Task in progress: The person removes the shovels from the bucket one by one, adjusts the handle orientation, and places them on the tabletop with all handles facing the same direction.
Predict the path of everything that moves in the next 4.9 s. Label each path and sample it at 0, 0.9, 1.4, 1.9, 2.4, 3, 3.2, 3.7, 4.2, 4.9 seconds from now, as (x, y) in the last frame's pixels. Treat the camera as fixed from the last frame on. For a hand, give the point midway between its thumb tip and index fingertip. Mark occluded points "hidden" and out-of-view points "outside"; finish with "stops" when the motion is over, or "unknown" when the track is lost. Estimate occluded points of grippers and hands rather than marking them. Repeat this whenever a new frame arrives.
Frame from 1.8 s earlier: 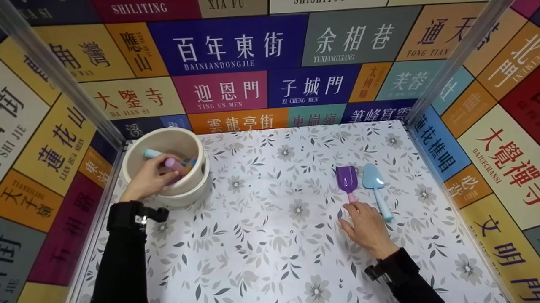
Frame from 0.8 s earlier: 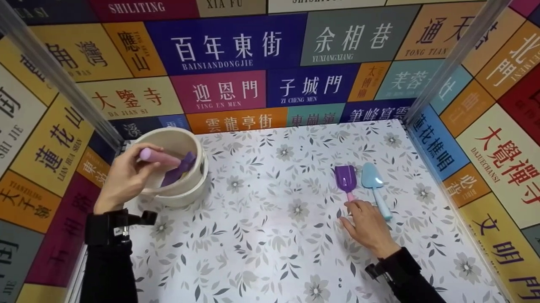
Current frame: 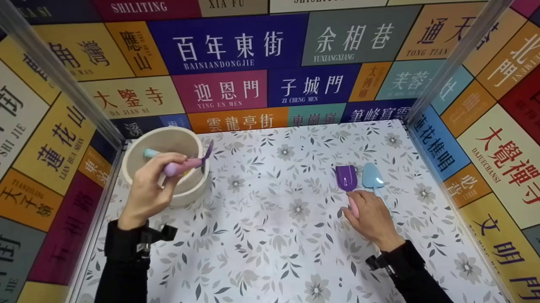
purple shovel with pink handle: (194, 162) (266, 192) (274, 201) (277, 199) (291, 193) (284, 210) (280, 213) (278, 216) (274, 207) (254, 188)
left hand: (190, 163) (271, 196) (279, 201) (281, 201) (260, 179) (281, 192) (283, 194) (281, 197) (270, 185) (238, 167)
right hand: (351, 197) (298, 195) (281, 197) (283, 196) (293, 193) (287, 210) (284, 214) (281, 216) (286, 209) (317, 189)

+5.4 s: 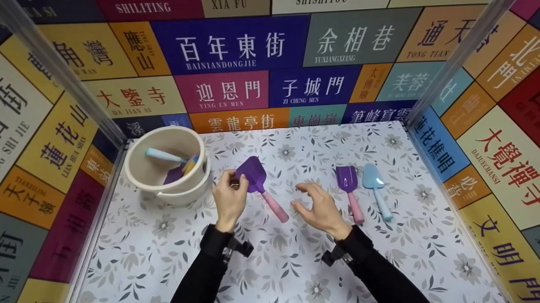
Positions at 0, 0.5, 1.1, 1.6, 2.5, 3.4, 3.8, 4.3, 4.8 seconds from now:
purple shovel with pink handle: (261, 189) (266, 189) (269, 190) (283, 193) (333, 181) (324, 190) (323, 192) stops
left hand: (248, 171) (254, 173) (257, 176) (259, 190) (215, 221) stops
right hand: (300, 191) (280, 195) (282, 197) (298, 199) (342, 192) (330, 197) (330, 199) (330, 201) (332, 197)

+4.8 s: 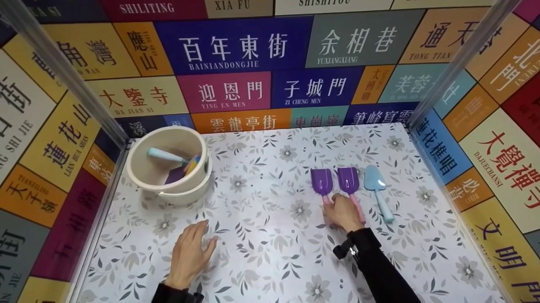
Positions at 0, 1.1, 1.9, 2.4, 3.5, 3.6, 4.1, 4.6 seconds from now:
left hand: (217, 225) (218, 218) (190, 162) (195, 145) (202, 157) (201, 157) (200, 159) (192, 160)
right hand: (334, 198) (364, 213) (366, 213) (365, 215) (365, 216) (364, 217) (363, 219) (353, 217)

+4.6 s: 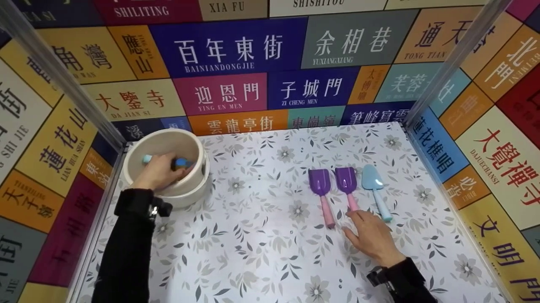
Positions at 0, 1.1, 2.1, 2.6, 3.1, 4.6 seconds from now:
green shovel with yellow handle: (181, 167) (172, 171) (183, 166) (243, 180) (277, 192) (294, 199)
left hand: (189, 163) (167, 163) (187, 169) (255, 196) (291, 212) (265, 183)
right hand: (350, 217) (322, 220) (327, 203) (309, 192) (285, 192) (298, 202)

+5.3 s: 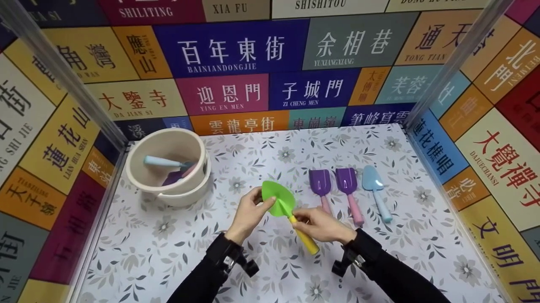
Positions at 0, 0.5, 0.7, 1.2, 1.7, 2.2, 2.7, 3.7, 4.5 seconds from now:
green shovel with yellow handle: (290, 216) (288, 219) (288, 219) (287, 215) (285, 213) (286, 214) (286, 214) (305, 207) (323, 197)
left hand: (279, 189) (278, 193) (278, 193) (274, 191) (272, 191) (272, 193) (274, 193) (262, 211) (225, 223)
right hand: (297, 221) (295, 222) (295, 222) (300, 211) (303, 214) (297, 214) (297, 215) (315, 211) (331, 203)

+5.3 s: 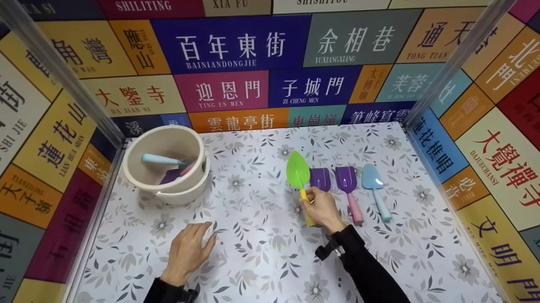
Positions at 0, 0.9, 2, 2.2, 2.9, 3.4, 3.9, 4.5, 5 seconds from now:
green shovel with yellow handle: (302, 189) (296, 197) stops
left hand: (219, 224) (220, 227) (220, 228) (220, 228) (220, 224) (204, 197) (190, 157) (186, 156) (190, 170)
right hand: (308, 193) (301, 203) (322, 198) (337, 201) (356, 217) (359, 217) (345, 222) (322, 220) (309, 222)

